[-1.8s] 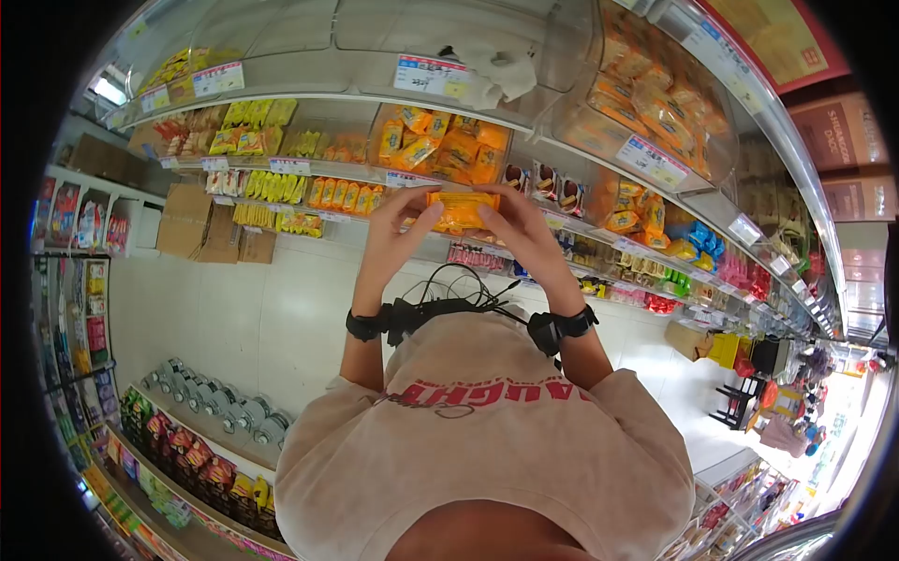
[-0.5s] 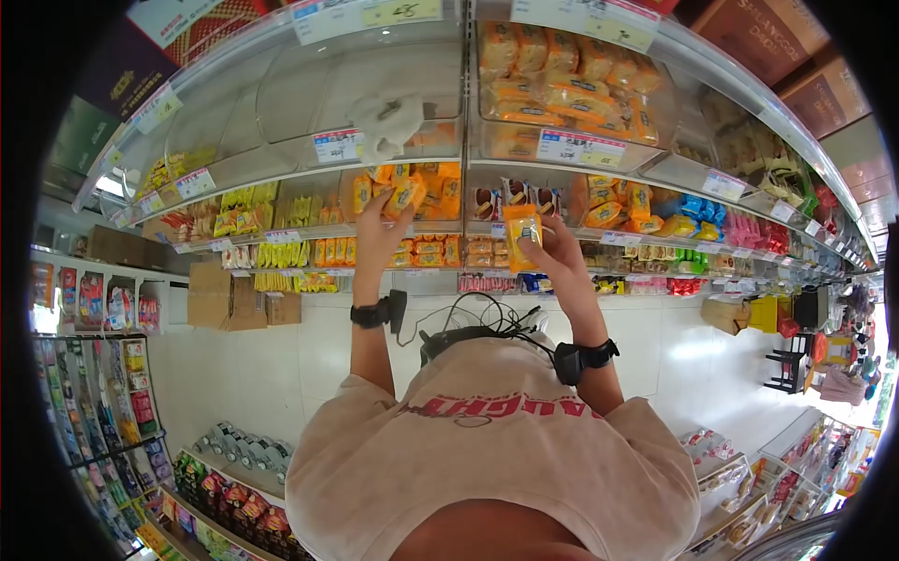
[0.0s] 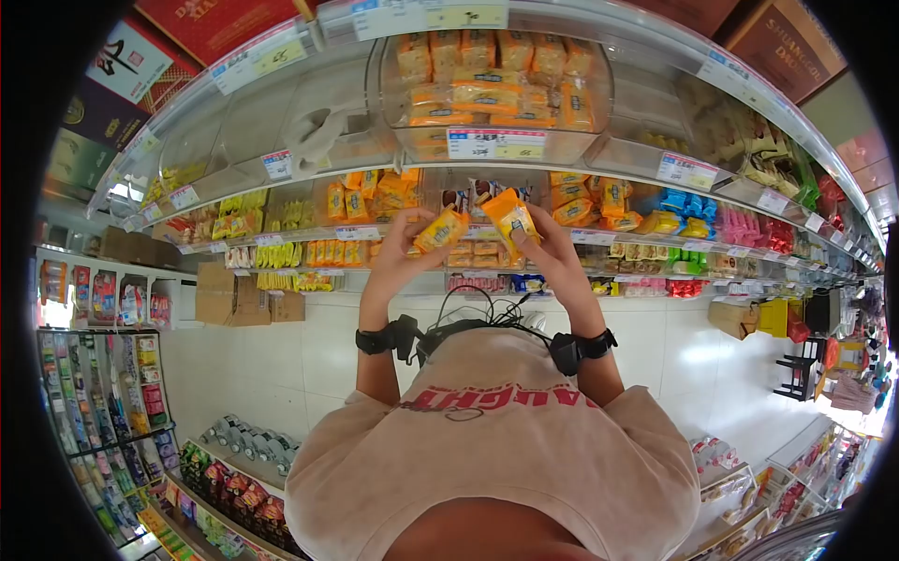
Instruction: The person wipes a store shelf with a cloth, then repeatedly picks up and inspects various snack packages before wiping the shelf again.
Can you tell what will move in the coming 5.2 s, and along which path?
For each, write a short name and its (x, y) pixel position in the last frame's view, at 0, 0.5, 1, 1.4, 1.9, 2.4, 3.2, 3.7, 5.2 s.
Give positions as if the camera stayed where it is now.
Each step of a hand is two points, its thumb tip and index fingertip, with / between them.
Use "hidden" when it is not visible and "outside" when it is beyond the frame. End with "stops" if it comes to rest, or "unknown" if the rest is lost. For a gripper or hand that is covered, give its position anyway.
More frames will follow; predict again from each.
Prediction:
orange snack packet: (511, 219) (582, 226) (520, 231) (433, 240) (361, 245) hidden hidden hidden hidden
orange snack packet: (440, 231) (500, 230) (481, 231) (415, 250) (342, 273) (288, 292) (409, 229) (384, 244) (407, 258)
left hand: (447, 253)/(437, 209) (514, 252)/(503, 203) (496, 260)/(484, 209) (448, 273)/(429, 218) (362, 266)/(352, 229) (287, 296)/(284, 283) (386, 239)/(401, 222) (368, 246)/(378, 227) (391, 256)/(402, 238)
right hand: (517, 235)/(516, 205) (569, 240)/(579, 202) (506, 250)/(527, 204) (433, 258)/(445, 204) (373, 250)/(378, 220) (333, 180)/(340, 153) (426, 230)/(416, 200) (398, 245)/(388, 217) (460, 270)/(444, 250)

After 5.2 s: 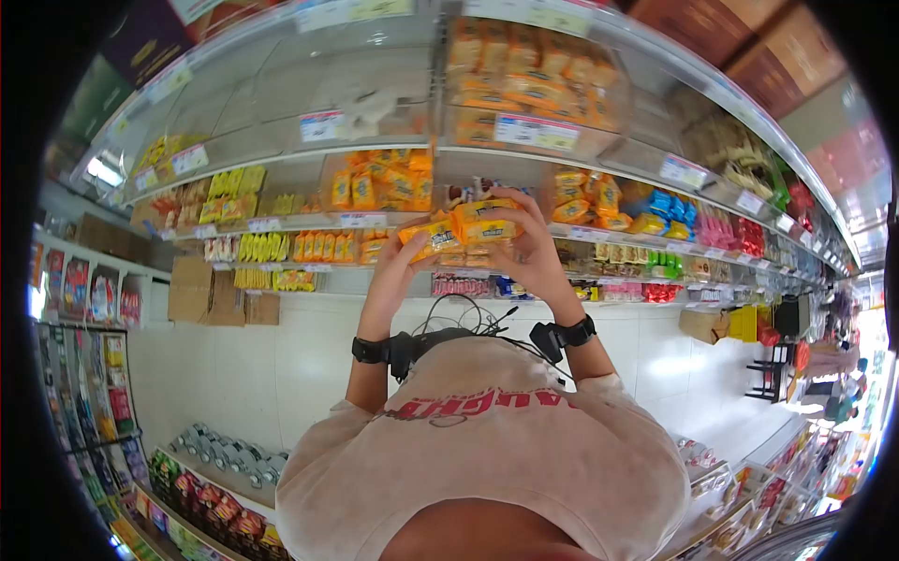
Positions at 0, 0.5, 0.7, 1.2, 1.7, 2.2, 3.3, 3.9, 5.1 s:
orange snack packet: (430, 238) (578, 273) (621, 274) (658, 240) (625, 188) (666, 185) (718, 141) (716, 129) (707, 134)
orange snack packet: (487, 224) (636, 282) (652, 301) (678, 282) (649, 252) (683, 256) (721, 181) (705, 156) (679, 136)
left hand: (418, 233)/(424, 220) (576, 270)/(572, 249) (614, 289)/(607, 258) (639, 276)/(640, 222) (605, 218)/(597, 157) (635, 226)/(643, 151) (701, 152)/(695, 108) (707, 124)/(686, 93) (697, 98)/(677, 98)
right hand: (496, 245)/(486, 222) (630, 302)/(642, 266) (647, 321)/(659, 284) (675, 296)/(691, 258) (651, 277)/(674, 225) (680, 280)/(705, 227) (720, 197)/(728, 143) (715, 176)/(707, 113) (696, 156)/(693, 112)

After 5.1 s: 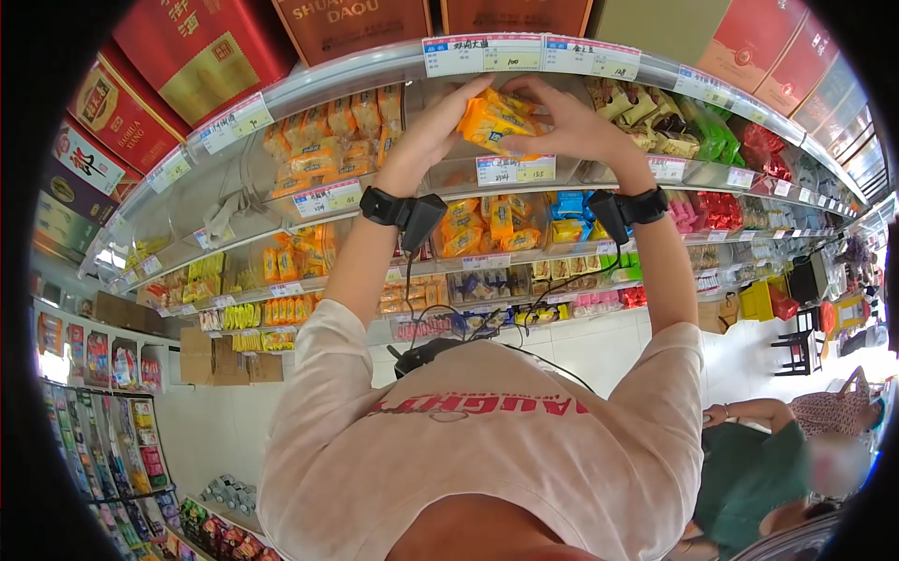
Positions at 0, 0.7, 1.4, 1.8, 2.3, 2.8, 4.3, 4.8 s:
orange snack packet: (503, 112) (527, 97) (484, 112) (445, 115) (382, 124) stops
orange snack packet: (492, 129) (493, 125) (498, 111) (498, 120) (479, 122) hidden hidden hidden
left hand: (488, 75)/(491, 85) (475, 71)/(478, 82) (502, 170)/(485, 138) (503, 177)/(479, 143) stops
right hand: (507, 144)/(509, 92) (488, 133)/(512, 94) (486, 155)/(498, 115) (510, 154)/(488, 113) (465, 137)/(466, 110) (458, 107)/(465, 86) (459, 149)/(476, 135) (469, 109)/(504, 106)

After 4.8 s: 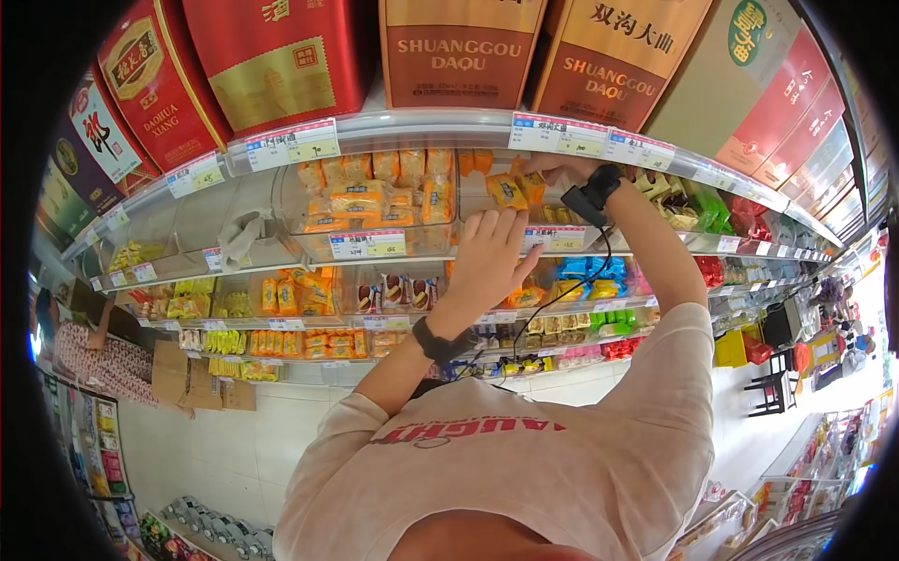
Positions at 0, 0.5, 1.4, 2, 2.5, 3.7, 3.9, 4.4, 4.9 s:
left hand: (538, 248)/(522, 216) (539, 249)/(522, 215) (539, 249)/(525, 216) (536, 248)/(522, 215) (466, 334)/(470, 320) (304, 300)/(303, 296) (292, 288)/(291, 283) (238, 316)/(239, 308) (244, 324)/(244, 317)
right hand: (509, 174)/(536, 173) (511, 161)/(531, 164) (531, 181)/(541, 170) (523, 149)/(519, 139) (514, 174)/(513, 170) (533, 360)/(526, 349) (519, 363)/(512, 353) (298, 319)/(294, 309) (278, 302)/(291, 268)

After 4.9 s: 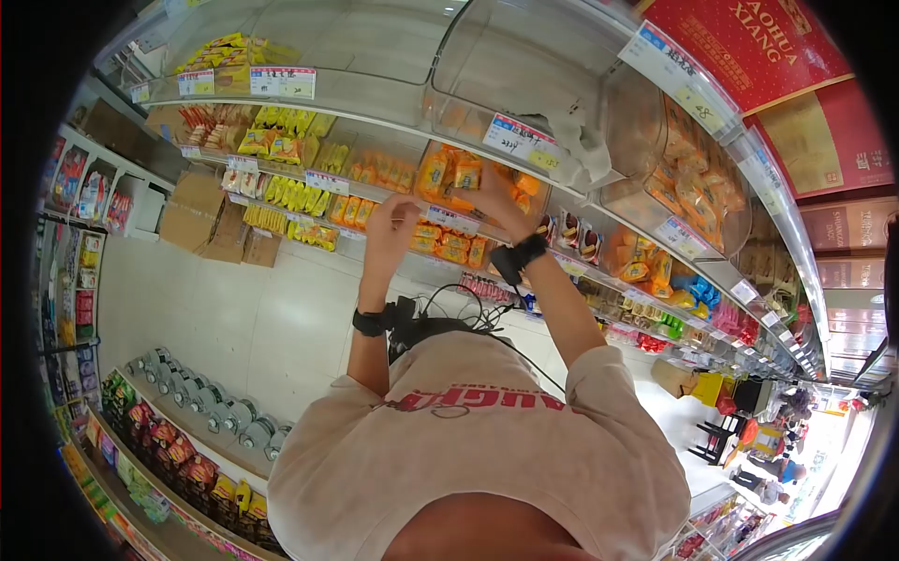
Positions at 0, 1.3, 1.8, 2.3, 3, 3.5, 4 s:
bunch of orange snack packets: (468, 174) (519, 213) (646, 346) (666, 393) (679, 355) (678, 345) (706, 359)
left hand: (418, 210)/(416, 199) (478, 224)/(491, 197) (618, 323)/(623, 304) (658, 394)/(669, 368) (666, 363)/(680, 330) (658, 356)/(677, 318) (686, 368)/(703, 333)
right hand: (452, 191)/(475, 157) (560, 245)/(576, 222) (663, 376)/(680, 350) (666, 412)/(679, 393) (684, 373)/(696, 360) (684, 365)/(694, 354) (713, 380)/(731, 359)

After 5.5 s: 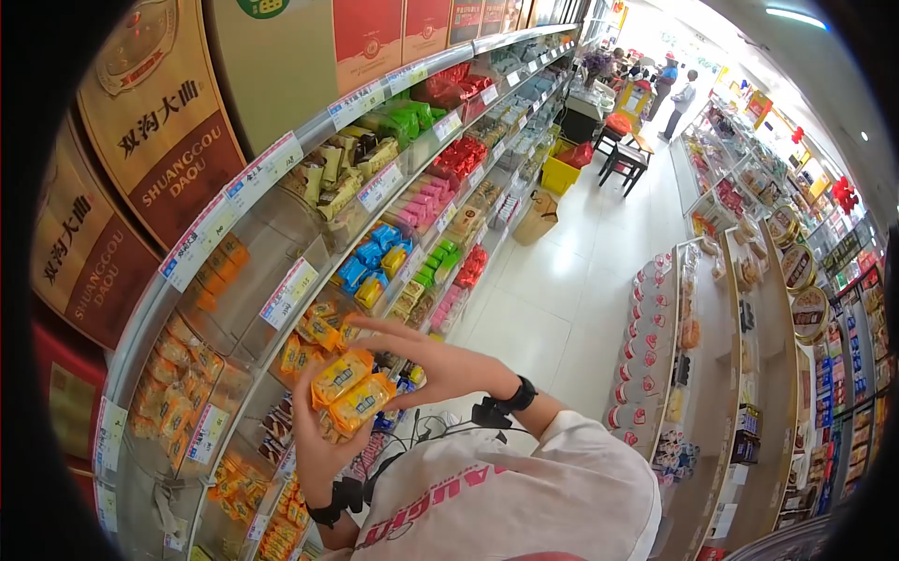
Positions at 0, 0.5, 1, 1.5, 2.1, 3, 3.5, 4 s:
bunch of orange snack packets: (351, 393) (293, 353) (264, 246) (248, 242) (242, 256) (241, 245) (240, 245) (233, 252)
left hand: (368, 420)/(315, 364) (301, 384)/(242, 327) (312, 342)/(264, 307) (307, 350)/(260, 311) (301, 350)/(256, 312) (304, 349)/(257, 310) (302, 350)/(257, 310) (301, 344)/(260, 304)
right hand: (385, 400)/(354, 348) (336, 385)/(279, 323) (282, 268)/(276, 213) (254, 253)/(249, 216) (254, 265)/(257, 236) (255, 240)/(263, 233) (252, 241)/(261, 238) (243, 251)/(249, 234)

